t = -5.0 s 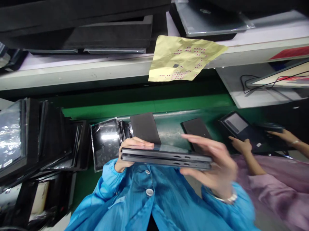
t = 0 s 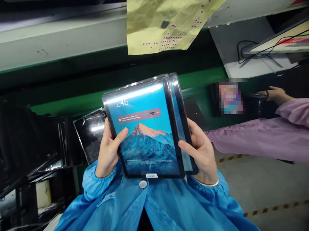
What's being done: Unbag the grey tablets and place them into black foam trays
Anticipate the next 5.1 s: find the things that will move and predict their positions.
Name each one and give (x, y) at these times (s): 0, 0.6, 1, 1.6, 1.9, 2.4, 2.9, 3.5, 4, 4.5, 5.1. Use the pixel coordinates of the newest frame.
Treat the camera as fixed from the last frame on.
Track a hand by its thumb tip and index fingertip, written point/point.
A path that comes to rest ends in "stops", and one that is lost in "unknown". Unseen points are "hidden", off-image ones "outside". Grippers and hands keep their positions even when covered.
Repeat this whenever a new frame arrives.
grey tablet with lit screen: (144, 132) (141, 122) (178, 111) (206, 117) (203, 119) stops
grey tablet with lit screen: (181, 125) (196, 114) (189, 116) (183, 110) (183, 110) hidden hidden hidden hidden hidden hidden
grey tablet in clear bag: hidden hidden (149, 118) (149, 118) (142, 126) (169, 117) (180, 110) (167, 118) (176, 124) (181, 126) (194, 131)
grey tablet in clear bag: hidden hidden hidden hidden hidden (137, 128) (138, 126) (128, 134) (144, 132) (160, 128) (151, 126)
black foam tray: (146, 121) (152, 119) (165, 89) hidden hidden hidden hidden hidden hidden hidden hidden
black foam tray: hidden hidden hidden hidden hidden (159, 122) (174, 116) stops
left hand: (128, 127)/(118, 111) (134, 118)/(126, 119) (165, 109)/(156, 108) (162, 117)/(152, 111) (129, 130)/(124, 130) (153, 127)/(147, 120) (151, 128)/(141, 118) (130, 135)/(115, 123) (131, 146)/(124, 133) (149, 152)/(147, 136) (169, 156)/(148, 127)
right hand: (176, 139)/(177, 116) (207, 112)/(205, 108) (203, 109)/(202, 109) (195, 108)/(193, 104) (142, 124)/(144, 118) (174, 112)/(175, 113) (177, 122)/(178, 112) (163, 117)/(174, 110) (171, 115)/(175, 115) unknown

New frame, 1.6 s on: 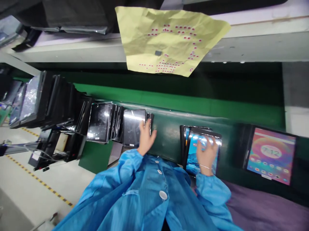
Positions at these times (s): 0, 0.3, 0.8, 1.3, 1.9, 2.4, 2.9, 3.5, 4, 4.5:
grey tablet with lit screen: (203, 154) (196, 154) stops
grey tablet in clear bag: (134, 127) (132, 129) (163, 134) (168, 132) (162, 134) (158, 142) (150, 143) (130, 147) (100, 147) (54, 176)
grey tablet in clear bag: hidden hidden (133, 129) (136, 128) (120, 129) (122, 133) (119, 134) (115, 129) (147, 120) (126, 158)
left hand: (155, 130)/(150, 120) (126, 127)/(123, 125) (147, 135)/(146, 126) (147, 136)/(142, 123) (121, 131)/(114, 116) (107, 138)/(108, 126) (106, 147)/(113, 135) (115, 158)/(118, 129) (114, 169)/(123, 129) (112, 144)/(123, 141)
right hand: (196, 139)/(201, 134) (139, 127)/(144, 124) (176, 133)/(178, 133) (171, 143)/(177, 134) (164, 132)/(179, 130) (167, 133)/(174, 135) unknown

